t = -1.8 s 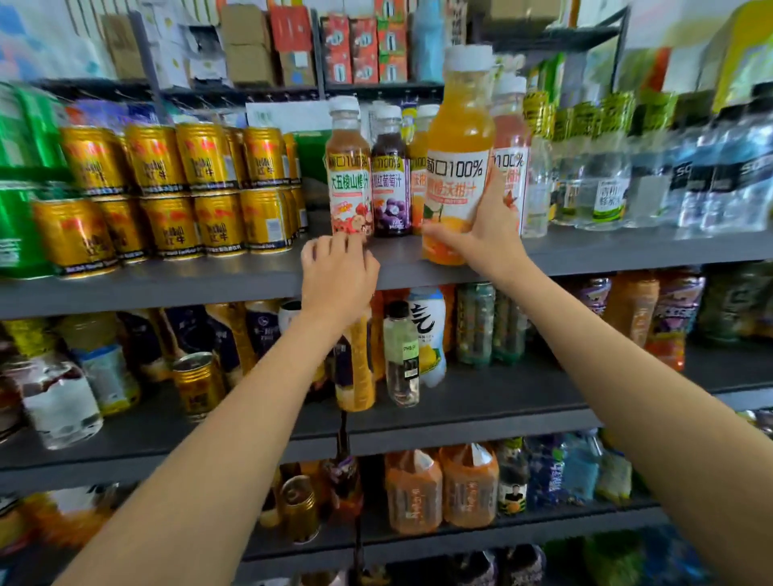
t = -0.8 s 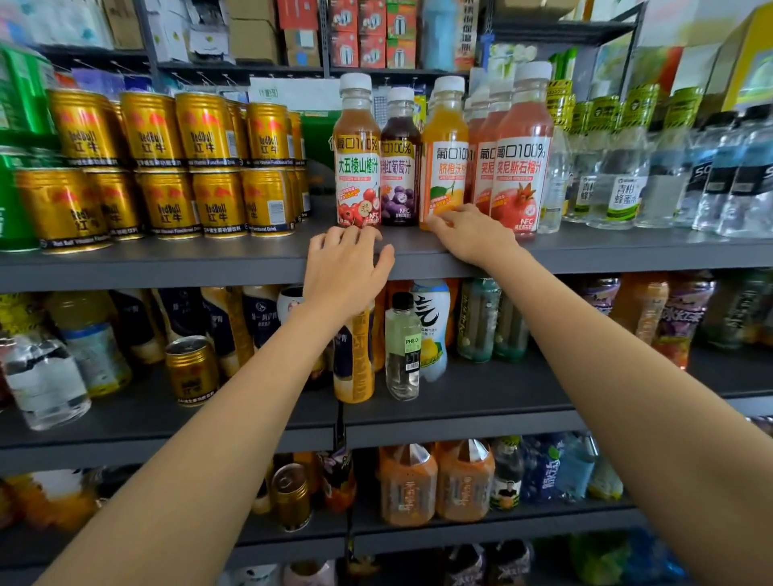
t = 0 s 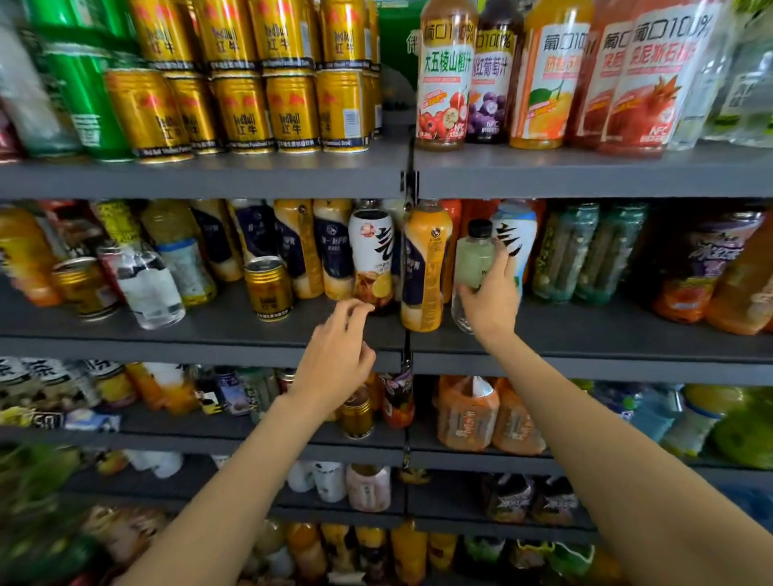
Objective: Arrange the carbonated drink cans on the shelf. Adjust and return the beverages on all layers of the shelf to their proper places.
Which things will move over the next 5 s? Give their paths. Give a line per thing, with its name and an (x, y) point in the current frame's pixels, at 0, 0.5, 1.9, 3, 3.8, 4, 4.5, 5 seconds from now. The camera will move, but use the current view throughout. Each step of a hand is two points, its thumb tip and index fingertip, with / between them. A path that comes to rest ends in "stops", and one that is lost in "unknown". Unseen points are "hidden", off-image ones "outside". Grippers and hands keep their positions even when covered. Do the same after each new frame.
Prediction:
clear soda bottle with green label and black cap: (473, 273) (478, 334) outside outside hidden hidden hidden hidden
left hand: (365, 342)/(371, 304) (400, 363)/(404, 316) outside outside outside outside outside outside
right hand: (462, 283)/(494, 237) (490, 356)/(480, 305) outside outside outside outside outside outside

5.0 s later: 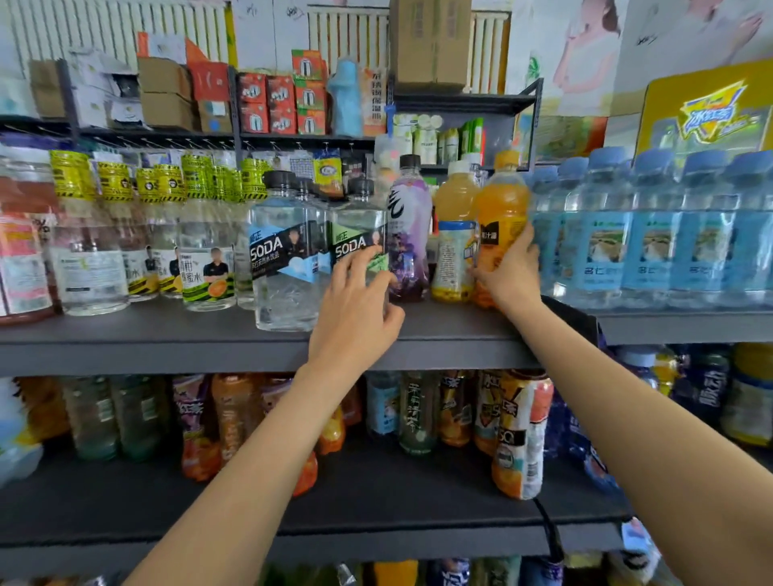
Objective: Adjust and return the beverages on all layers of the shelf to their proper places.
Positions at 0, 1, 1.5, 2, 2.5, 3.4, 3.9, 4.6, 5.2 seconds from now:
yellow-capped orange drink bottle: (500, 227) (163, 361) outside outside outside outside outside outside outside
left hand: (390, 296)/(392, 275) outside outside outside outside outside outside outside outside
right hand: (470, 261)/(531, 219) (114, 453)/(181, 367) outside outside outside outside outside outside outside

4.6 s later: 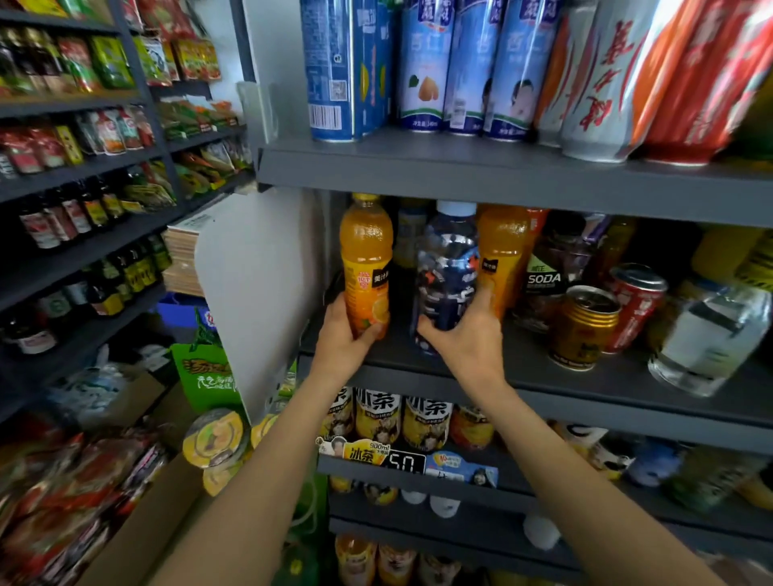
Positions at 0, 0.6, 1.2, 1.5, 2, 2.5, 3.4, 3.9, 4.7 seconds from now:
yellow-capped orange drink bottle: (366, 263) (452, 258) (458, 262) stops
dark blue sports drink bottle with pale cap: (444, 275) (542, 293) (581, 310) outside hidden hidden hidden outside outside
left hand: (381, 322)/(355, 286) (457, 308)/(427, 274) (458, 332)/(453, 306) (648, 393)/(652, 367) outside outside outside outside outside
right hand: (421, 317)/(463, 287) (503, 332)/(560, 301) (540, 361)/(587, 322) outside unknown

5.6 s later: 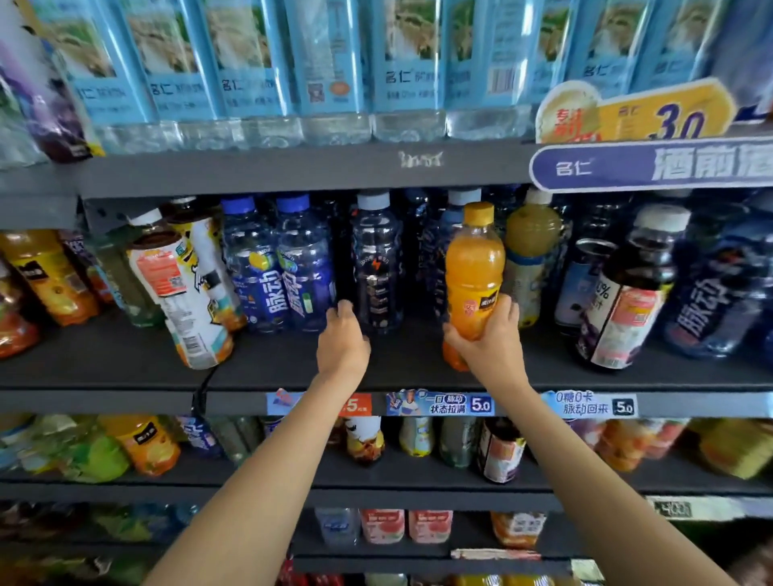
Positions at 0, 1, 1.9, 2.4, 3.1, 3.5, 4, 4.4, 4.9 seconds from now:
yellow-capped orange drink bottle: (472, 284) outside outside outside outside outside outside outside outside
left hand: (360, 333)/(348, 306) outside outside outside outside outside outside outside outside
right hand: (444, 325)/(484, 304) outside outside outside outside outside outside outside outside

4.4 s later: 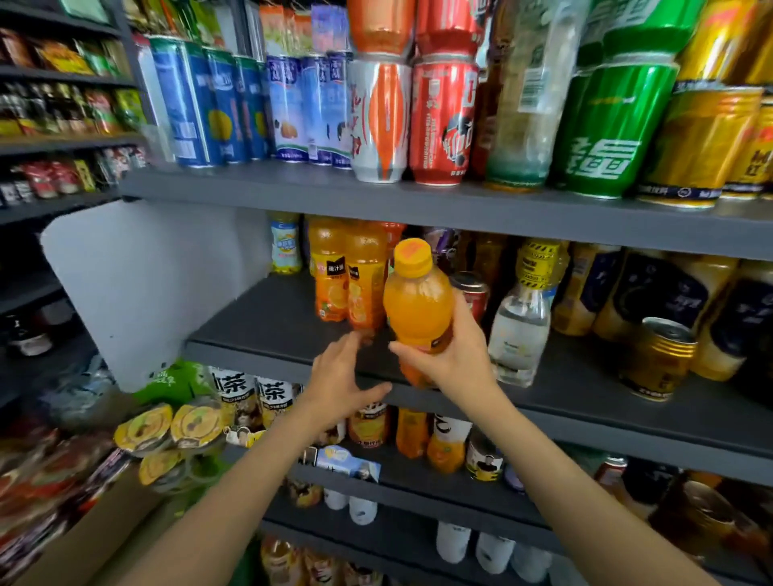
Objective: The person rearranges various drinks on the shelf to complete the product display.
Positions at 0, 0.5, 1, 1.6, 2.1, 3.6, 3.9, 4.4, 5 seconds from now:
yellow-capped orange drink bottle: (418, 309) (357, 289) stops
gold Red Bull can: (427, 323) (427, 323) (418, 324) outside outside outside stops
gold Red Bull can: (658, 358) (658, 358) (658, 358) (658, 358) (658, 358) outside outside outside outside
left hand: (394, 379)/(372, 328) (362, 334)/(350, 305) (356, 335)/(335, 296) (629, 262)/(656, 221) (739, 208)/(730, 181) (720, 215)/(703, 194) (724, 202)/(707, 169) (753, 214)/(701, 178) (464, 402)/(454, 362)
right hand: (387, 346)/(426, 284) (347, 295)/(377, 263) (397, 332)/(432, 306) outside outside outside outside outside (599, 366)/(613, 317)

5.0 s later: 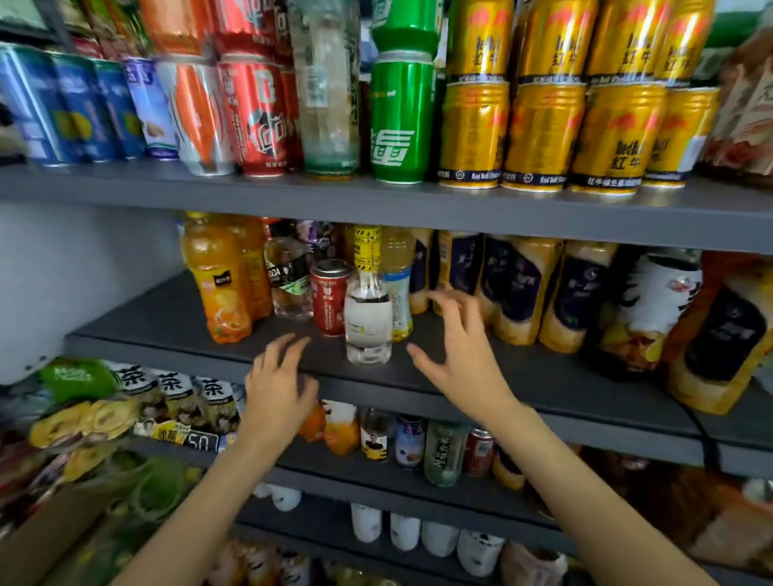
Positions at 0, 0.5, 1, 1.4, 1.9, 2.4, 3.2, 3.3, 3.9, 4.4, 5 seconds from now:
clear bottle with yellow striped neck: (368, 302) (380, 304) outside outside outside outside outside outside stops
left hand: (308, 379)/(305, 342) (289, 368)/(296, 337) (610, 359)/(635, 322) outside outside outside outside outside outside outside outside
right hand: (407, 338)/(425, 293) (352, 339)/(387, 307) (755, 425)/outside outside outside outside outside outside outside outside outside

